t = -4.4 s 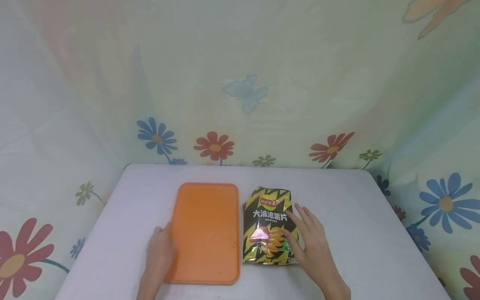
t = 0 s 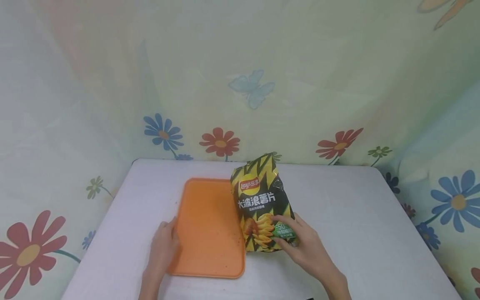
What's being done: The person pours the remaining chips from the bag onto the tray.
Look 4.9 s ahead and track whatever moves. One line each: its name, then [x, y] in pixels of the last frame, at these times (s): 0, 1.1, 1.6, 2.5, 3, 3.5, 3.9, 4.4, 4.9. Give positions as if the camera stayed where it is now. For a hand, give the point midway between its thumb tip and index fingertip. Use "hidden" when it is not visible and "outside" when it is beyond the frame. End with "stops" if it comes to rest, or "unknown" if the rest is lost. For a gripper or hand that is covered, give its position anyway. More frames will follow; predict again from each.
black and yellow chip bag: [262, 204] [236, 212] [230, 221] [225, 218] [227, 220] [229, 223] stops
right hand: [283, 229] [263, 232] [259, 233] [259, 230] [259, 227] stops

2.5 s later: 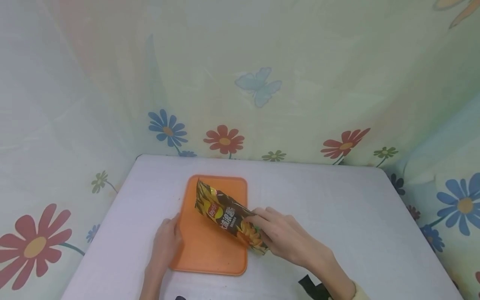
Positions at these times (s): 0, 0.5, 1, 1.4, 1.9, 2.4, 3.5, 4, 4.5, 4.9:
black and yellow chip bag: [229, 217] [231, 219] [233, 221] [238, 219] [237, 222] [236, 219] [239, 220] [237, 220] [239, 220] [242, 216]
right hand: [263, 229] [263, 226] [265, 226] [268, 227] [268, 227] [267, 227] [269, 226] [270, 227] [270, 225] [275, 222]

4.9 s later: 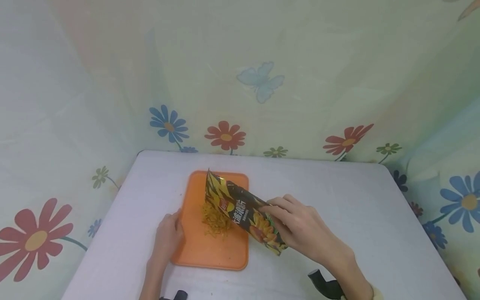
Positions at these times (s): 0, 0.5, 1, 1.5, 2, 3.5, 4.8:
black and yellow chip bag: [243, 212] [244, 214] [245, 213] [246, 211] [258, 206] [318, 200] [296, 205]
right hand: [277, 218] [276, 218] [279, 218] [279, 218] [294, 218] [340, 213] [294, 234]

